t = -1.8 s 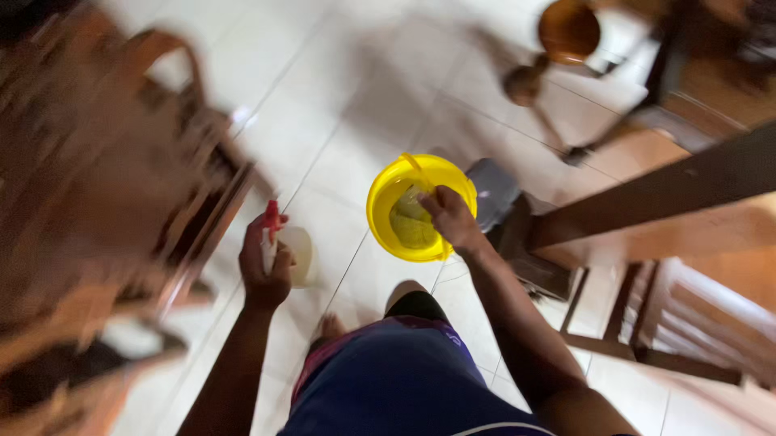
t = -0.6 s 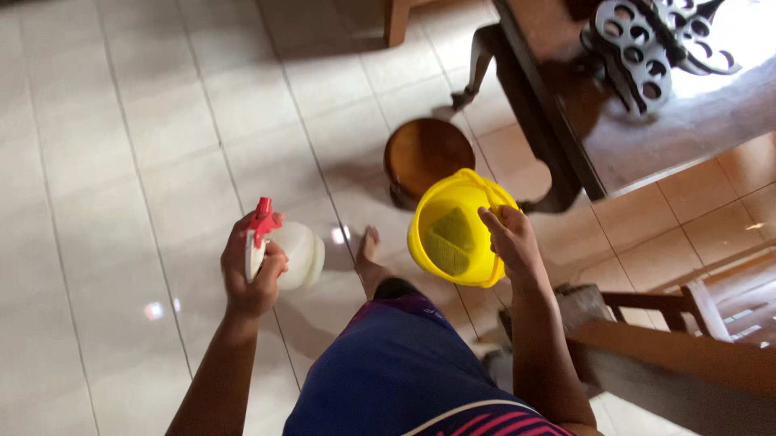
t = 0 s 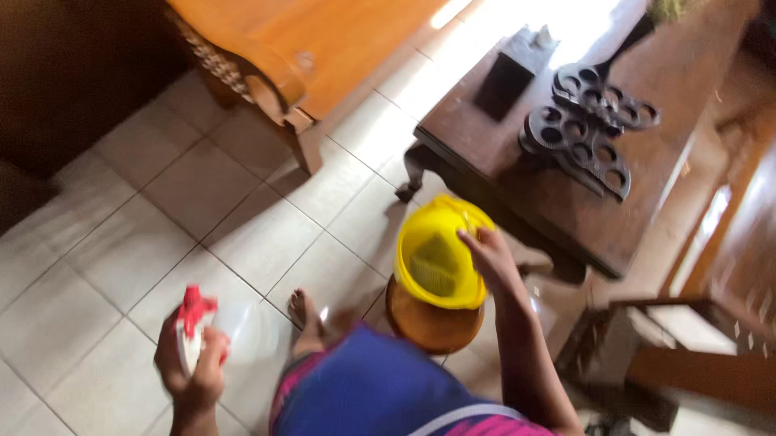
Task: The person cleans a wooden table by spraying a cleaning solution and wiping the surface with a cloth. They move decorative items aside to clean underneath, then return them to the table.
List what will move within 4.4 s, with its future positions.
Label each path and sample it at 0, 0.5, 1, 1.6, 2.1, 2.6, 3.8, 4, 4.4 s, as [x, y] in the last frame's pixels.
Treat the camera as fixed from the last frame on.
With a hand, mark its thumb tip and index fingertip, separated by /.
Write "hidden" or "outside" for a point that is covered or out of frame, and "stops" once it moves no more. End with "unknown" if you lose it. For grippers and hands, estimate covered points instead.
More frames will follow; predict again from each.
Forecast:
white spray bottle with red nozzle: [224, 333] [277, 88] outside outside outside outside outside stops
yellow plastic bucket: [444, 253] [409, 131] outside outside outside outside outside stops
blue-grey cleaning cloth: [434, 264] [403, 156] [434, 34] outside outside outside [571, 49] [583, 31] [580, 31]
left hand: [215, 334]/[199, 299] [266, 69]/[275, 43] outside outside outside outside outside [614, 14]/[595, 32] [597, 39]/[595, 45]
right hand: [459, 231]/[465, 245] [433, 131]/[436, 146] [459, 17]/[455, 28] outside outside outside/[621, 6] [581, 53]/[574, 50] [587, 48]/[583, 41] [595, 34]/[594, 22]

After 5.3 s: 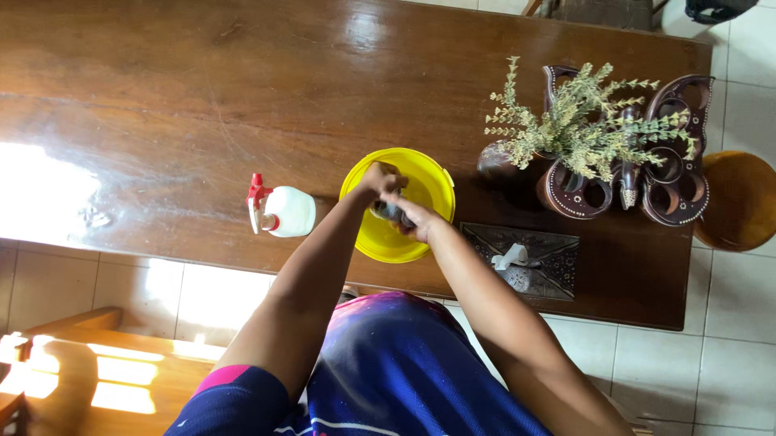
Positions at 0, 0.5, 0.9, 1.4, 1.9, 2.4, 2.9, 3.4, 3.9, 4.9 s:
blue-grey cleaning cloth: [393, 211] [398, 201] [394, 208] [407, 198] [403, 201] [353, 186] [266, 168] [173, 130] [208, 127] [270, 120]
left hand: [405, 182]/[400, 183] [395, 162]/[400, 179] [396, 171]/[404, 171] [401, 171]/[402, 172] [401, 170]/[398, 183] [336, 192]/[338, 175] [223, 165]/[224, 144] [135, 103]/[143, 73] [169, 120]/[164, 103] [289, 248]/[281, 182]
right hand: [384, 192]/[382, 207] [393, 203]/[391, 204] [394, 202]/[386, 210] [422, 183]/[395, 182] [395, 199]/[400, 182] [370, 212]/[365, 165] [310, 151]/[309, 129] [236, 160]/[238, 118] [270, 135]/[280, 128] [328, 172]/[332, 157]

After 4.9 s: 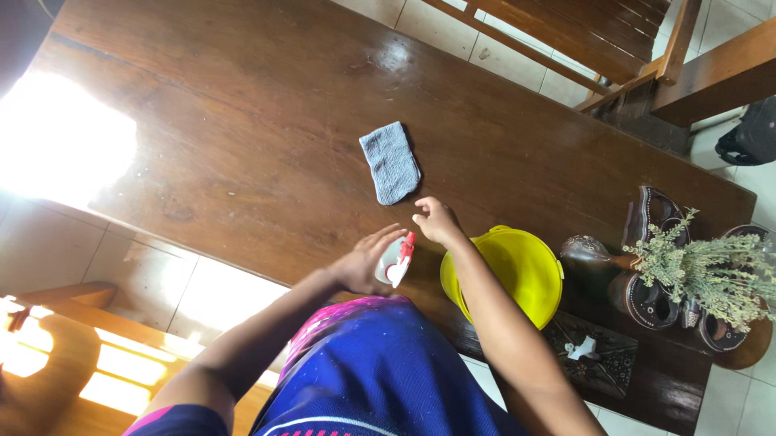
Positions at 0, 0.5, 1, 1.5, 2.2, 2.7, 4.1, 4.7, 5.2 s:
white spray bottle with red nozzle: [393, 260] [357, 253] [211, 223] [167, 134] [45, 61] [37, 21] outside [62, 19] [45, 34]
blue-grey cleaning cloth: [390, 162] [390, 162] [393, 157] [295, 142] [220, 79] outside outside [282, 12] outside
left hand: [391, 294]/[400, 230] [360, 225]/[349, 204] [215, 172]/[219, 165] [193, 100]/[179, 63] [53, 6]/[64, 15] outside outside outside outside
right hand: [415, 217]/[420, 203] [391, 215]/[385, 211] [388, 166]/[399, 139] [305, 172]/[322, 144] [240, 104]/[258, 77] [194, 27]/[212, 6] outside [305, 28]/[331, 17] outside

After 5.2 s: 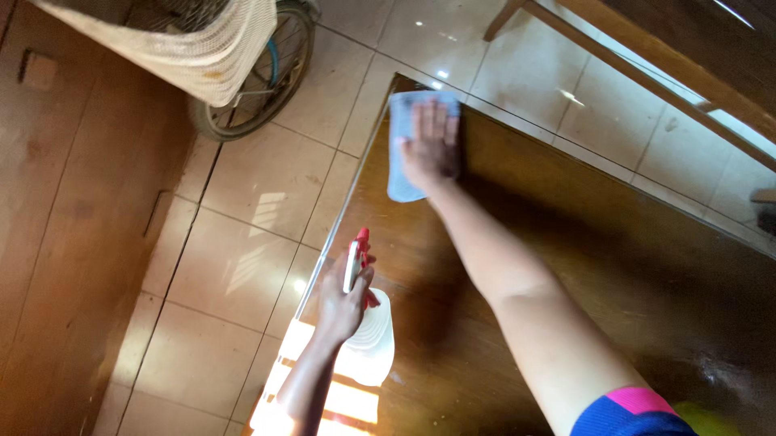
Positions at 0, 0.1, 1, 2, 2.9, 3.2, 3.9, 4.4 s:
white spray bottle with red nozzle: [366, 322] [361, 330] [371, 369] [479, 327] [522, 362] [553, 358] [619, 374] [614, 365]
blue-grey cleaning cloth: [421, 144] [377, 171] [385, 271] [576, 362] [498, 192] [640, 226] [685, 375] [609, 218]
left hand: [367, 268]/[365, 245] [356, 278]/[354, 248] [392, 316]/[387, 293] [547, 287]/[518, 279] [535, 311]/[527, 287] [583, 309]/[572, 285] [665, 332]/[653, 317] [635, 314]/[628, 287]
right hand: [402, 140]/[421, 106] [360, 178]/[365, 140] [379, 284]/[372, 254] [570, 350]/[607, 348] [486, 198]/[502, 159] [640, 209]/[670, 193] [681, 361]/[722, 367] [605, 209]/[627, 183]

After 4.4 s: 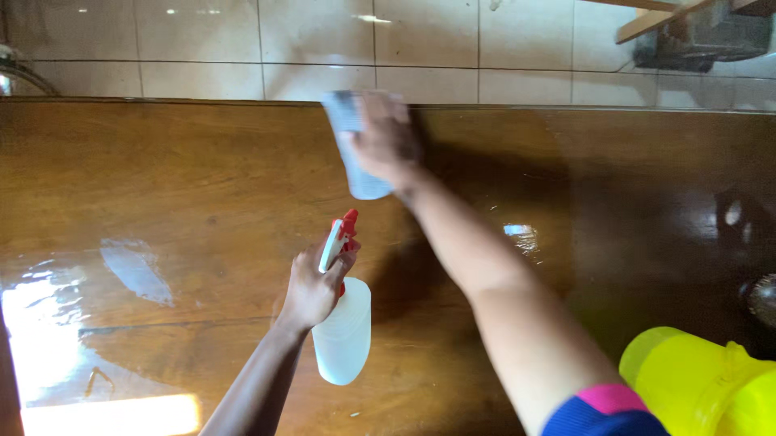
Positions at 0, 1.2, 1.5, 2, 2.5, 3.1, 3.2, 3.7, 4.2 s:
white spray bottle with red nozzle: [341, 319] outside outside outside outside outside outside outside outside
blue-grey cleaning cloth: [364, 143] [484, 306] [341, 258] [453, 339] [215, 306] [243, 392] [263, 402] [93, 318] [83, 254]
left hand: [349, 251]/[348, 221] [320, 422]/[329, 391] outside/[300, 411] outside/[223, 427] outside outside/[119, 427] outside/[132, 418] outside outside
right hand: [351, 136]/[363, 96] [469, 297]/[505, 276] [333, 258]/[349, 218] [439, 337]/[466, 304] [180, 307]/[180, 261] [234, 409]/[232, 368] [253, 408]/[240, 371] [104, 318]/[63, 296] [78, 263]/[36, 231]

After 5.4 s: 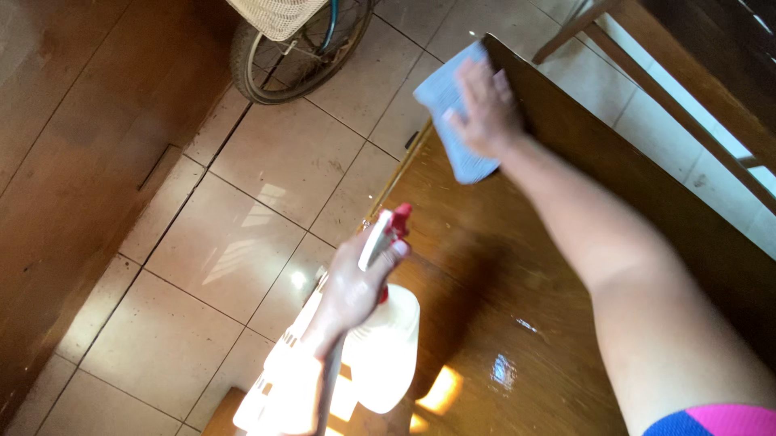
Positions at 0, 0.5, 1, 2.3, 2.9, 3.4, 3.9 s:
white spray bottle with red nozzle: [383, 333] [402, 368] outside outside outside outside outside
blue-grey cleaning cloth: [462, 113] [432, 161] [300, 372] outside outside outside [384, 369]
left hand: [401, 246]/[401, 213] [387, 281]/[385, 254] outside outside outside outside outside
right hand: [450, 112]/[462, 68] [415, 168]/[425, 122] [317, 349]/[300, 312] outside outside outside [337, 398]/[347, 374]

